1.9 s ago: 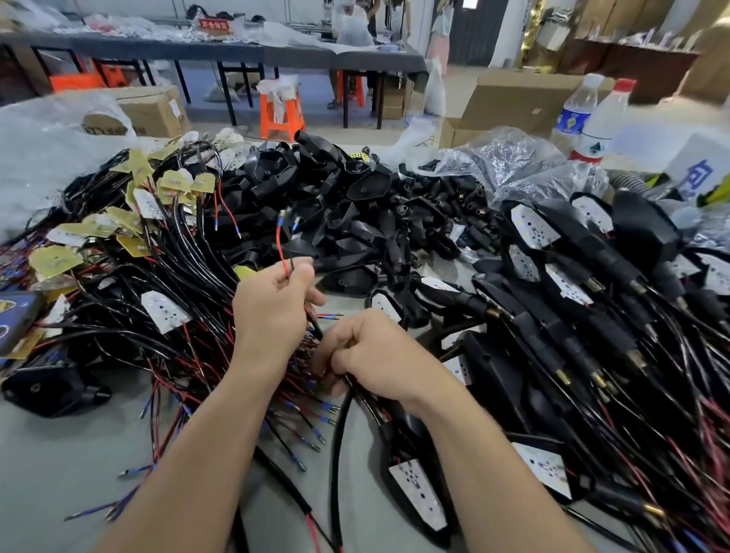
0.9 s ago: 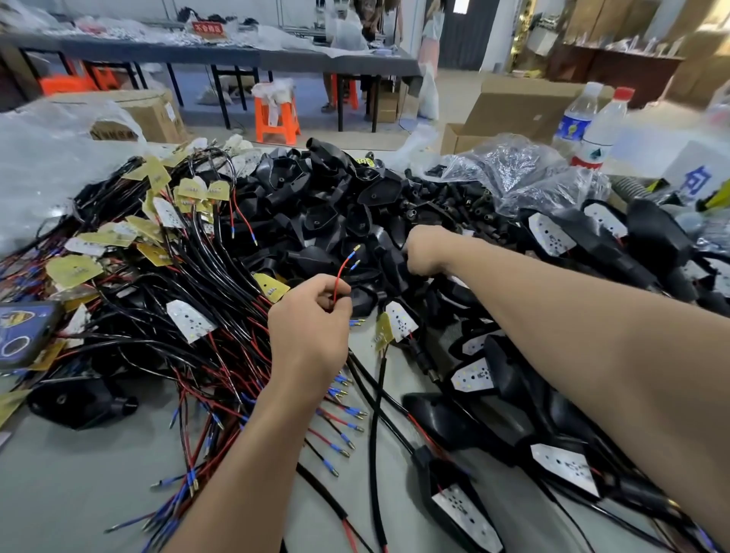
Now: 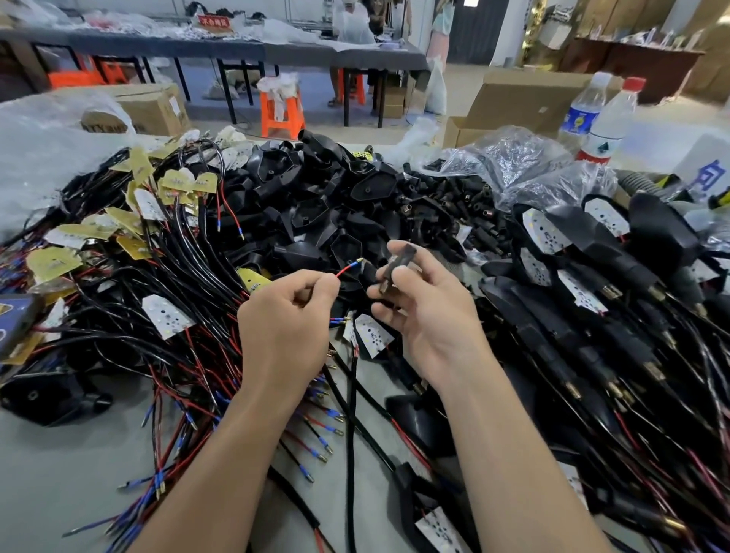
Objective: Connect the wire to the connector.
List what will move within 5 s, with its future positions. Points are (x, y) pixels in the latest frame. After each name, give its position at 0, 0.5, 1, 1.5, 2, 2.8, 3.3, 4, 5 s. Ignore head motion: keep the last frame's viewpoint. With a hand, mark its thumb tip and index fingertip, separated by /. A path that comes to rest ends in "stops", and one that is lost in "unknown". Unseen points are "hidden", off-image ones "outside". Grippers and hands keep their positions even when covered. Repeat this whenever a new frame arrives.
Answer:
black lamp housing with white LED board and cable: (431, 519) (434, 523) (434, 531) (438, 534) (439, 532) (437, 535) (439, 539) (449, 537) (447, 537)
black tubular connector stem: (397, 263) (411, 270) (407, 274) (402, 279) (403, 271) (389, 305) (379, 307) (409, 288) (388, 294)
left hand: (331, 276)/(344, 289) (339, 283)/(349, 280) (363, 291)/(373, 285) (366, 307)/(379, 307) (365, 307)/(369, 312) (388, 329)/(376, 330) (345, 300)/(360, 286) (344, 303)/(354, 307) (358, 306)/(363, 302)
right hand: (391, 274)/(385, 249) (411, 280)/(410, 256) (410, 283)/(419, 255) (403, 281)/(403, 254) (401, 279)/(413, 252) (405, 272)/(386, 286) (396, 272)/(376, 282) (435, 270)/(412, 267) (410, 272)/(393, 275)

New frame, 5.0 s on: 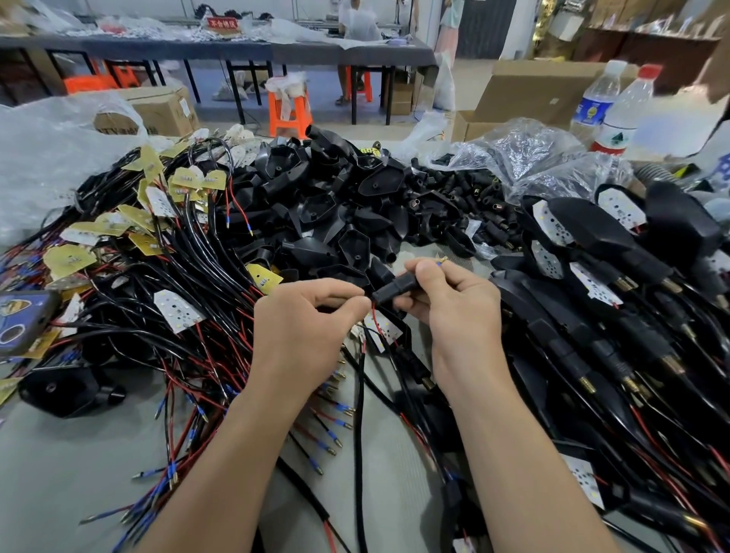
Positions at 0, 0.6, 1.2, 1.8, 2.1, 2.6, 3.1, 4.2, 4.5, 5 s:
black lamp housing with white LED board and cable: (459, 530) (464, 529) (459, 532) (444, 532) (444, 531) (446, 534) (435, 530) (352, 355) (371, 328) (340, 295)
black tubular connector stem: (397, 287) (410, 287) (387, 294) (396, 287) (384, 294) (393, 289) (387, 300) (382, 289) (407, 272) (401, 278)
left hand: (367, 299)/(372, 295) (373, 308)/(380, 312) (363, 312)/(365, 328) (364, 312)/(367, 307) (369, 316)/(374, 315) (395, 302)/(399, 292) (395, 309)/(387, 336) (370, 295)/(391, 310) (371, 320)/(375, 294) (348, 280)/(357, 273)
right hand: (419, 264)/(402, 268) (433, 264)/(421, 267) (409, 273)/(401, 274) (420, 266)/(418, 266) (402, 272)/(398, 268) (402, 270)/(395, 273) (398, 230)/(386, 243) (376, 271)/(362, 278) (416, 258)/(403, 253) (410, 273)/(414, 265)

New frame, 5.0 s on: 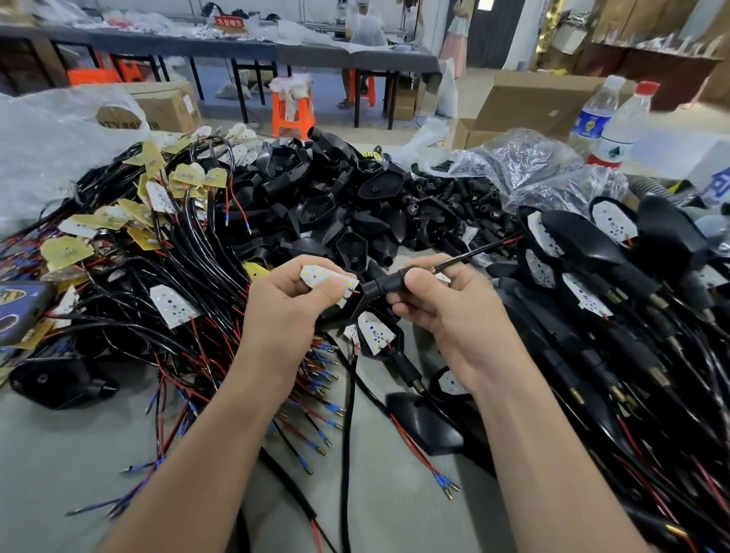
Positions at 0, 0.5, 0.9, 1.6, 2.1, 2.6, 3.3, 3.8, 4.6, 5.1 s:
black lamp housing with white LED board and cable: (334, 296) (327, 300) (309, 311) (311, 318) (305, 317) (322, 282) (328, 288) (337, 287) (339, 289) (335, 297)
black tubular connector stem: (396, 282) (388, 286) (373, 303) (368, 303) (353, 307) (376, 274) (372, 283) (388, 279) (392, 283) (383, 277)
left hand: (343, 281)/(352, 275) (327, 282)/(333, 274) (297, 290)/(298, 296) (291, 287)/(287, 299) (287, 291)/(281, 297) (310, 268)/(312, 260) (329, 269)/(317, 252) (315, 280)/(318, 276) (334, 293)/(328, 301) (324, 286)/(327, 277)
right hand: (405, 277)/(408, 269) (392, 257)/(406, 288) (380, 276)/(391, 299) (374, 268)/(380, 310) (351, 277)/(351, 313) (383, 258)/(378, 273) (379, 264)/(377, 278) (396, 264)/(393, 276) (404, 264)/(397, 282) (389, 257)/(385, 275)

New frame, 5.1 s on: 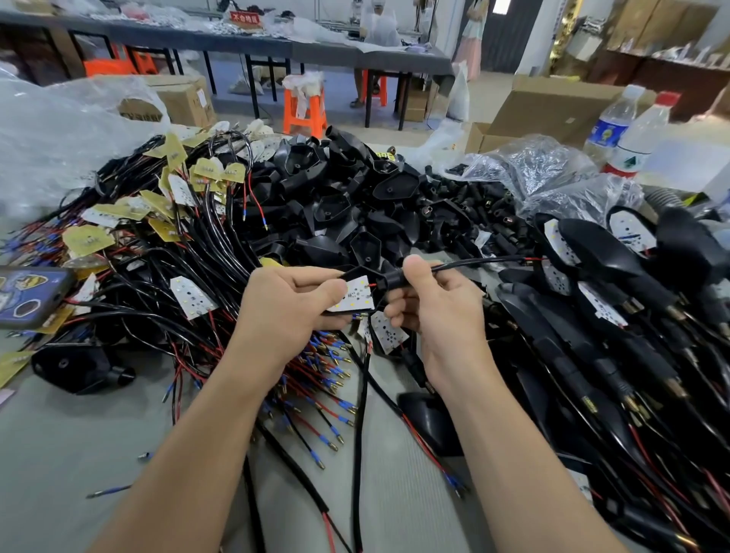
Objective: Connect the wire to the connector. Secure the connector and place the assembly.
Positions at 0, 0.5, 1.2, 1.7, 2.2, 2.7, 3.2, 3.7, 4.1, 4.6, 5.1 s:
black lamp housing with white LED board and cable: (351, 295) (333, 285) (388, 213) (728, 183) outside hidden hidden hidden hidden hidden hidden
black tubular connector stem: (399, 278) (369, 237) (454, 180) outside hidden hidden hidden hidden hidden hidden hidden
black cable with LED board and red lead: hidden hidden hidden hidden hidden hidden (244, 269) (357, 167) (454, 203) (481, 246) (490, 239)
black plastic lamp shell: hidden hidden hidden hidden hidden hidden hidden hidden hidden (371, 286) (369, 258)
left hand: (341, 284)/(344, 275) (328, 271)/(346, 289) (392, 225)/(414, 180) (592, 237)/(584, 204) (519, 278)/(557, 260) (278, 274)/(316, 262) (225, 284)/(221, 230) (313, 248)/(342, 228) (337, 303)/(359, 275) (351, 283)/(376, 265) (376, 253)/(382, 245)
right hand: (407, 258)/(401, 276) (396, 199)/(396, 224) (493, 147)/(489, 176) outside (612, 329)/(594, 279) (359, 301)/(332, 288) (246, 282)/(259, 282) (350, 194)/(333, 202) (434, 223)/(429, 209) (462, 276)/(455, 264) (466, 268)/(462, 258)

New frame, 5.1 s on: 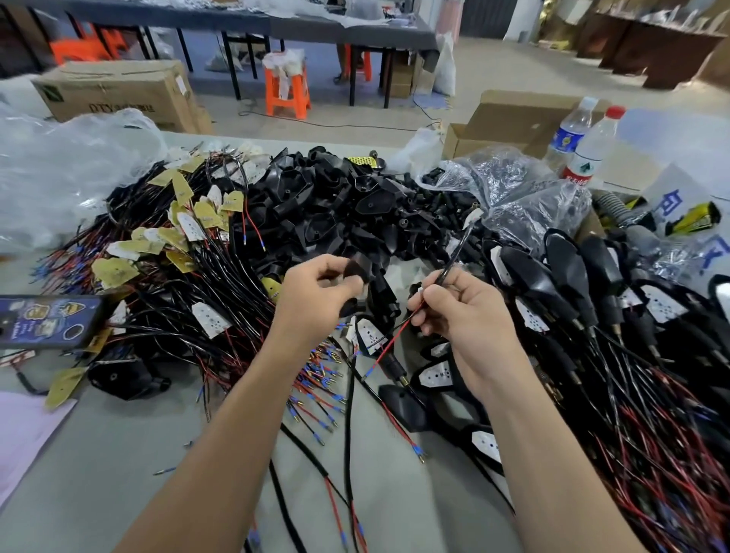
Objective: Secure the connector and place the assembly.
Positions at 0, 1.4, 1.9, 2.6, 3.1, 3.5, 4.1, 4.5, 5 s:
black cable with LED board and red lead: (443, 274) (432, 264) (419, 272) (409, 286) (404, 293) (404, 293) (389, 290) (393, 291) (390, 277)
black plastic lamp shell: (352, 285) (327, 353) (331, 370) (354, 374) (345, 360) (338, 363) (341, 344) (350, 335) (381, 293)
left hand: (358, 279)/(362, 276) (324, 341)/(352, 322) (334, 325)/(353, 332) (346, 342)/(385, 316) (342, 333)/(377, 323) (326, 321)/(379, 319) (336, 326)/(355, 310) (339, 318)/(368, 317) (326, 362)/(345, 336)
right hand: (426, 295)/(421, 289) (396, 301)/(393, 303) (382, 318)/(379, 323) (361, 331)/(363, 331) (356, 350)/(365, 357) (361, 331)/(372, 344) (348, 346)/(360, 361) (347, 341)/(352, 346) (369, 290)/(370, 291)

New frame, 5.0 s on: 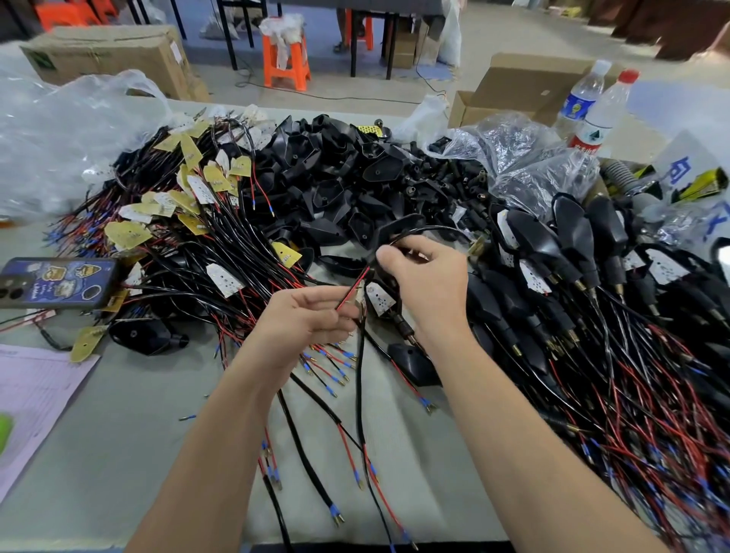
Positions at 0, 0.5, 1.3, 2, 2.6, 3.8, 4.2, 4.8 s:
black cable with LED board and red lead: (399, 237) (377, 288) (371, 295) (380, 337) (383, 346) (370, 309) (350, 274) (360, 271)
black plastic lamp shell: (390, 253) (376, 277) (387, 263) (361, 279) (343, 281) (307, 288) (299, 302) (377, 356)
left hand: (335, 320)/(355, 295) (326, 354)/(358, 337) (295, 370)/(302, 373) (342, 272)/(374, 270) (327, 279)/(332, 266) (304, 287)/(321, 270) (304, 310)/(294, 299) (381, 343)/(366, 359)
right hand: (379, 250)/(379, 251) (373, 264)/(380, 292) (395, 278)/(408, 263) (374, 272)/(355, 242) (366, 334)/(372, 328) (393, 325)/(381, 333) (373, 263)/(369, 277) (375, 289)/(349, 279)

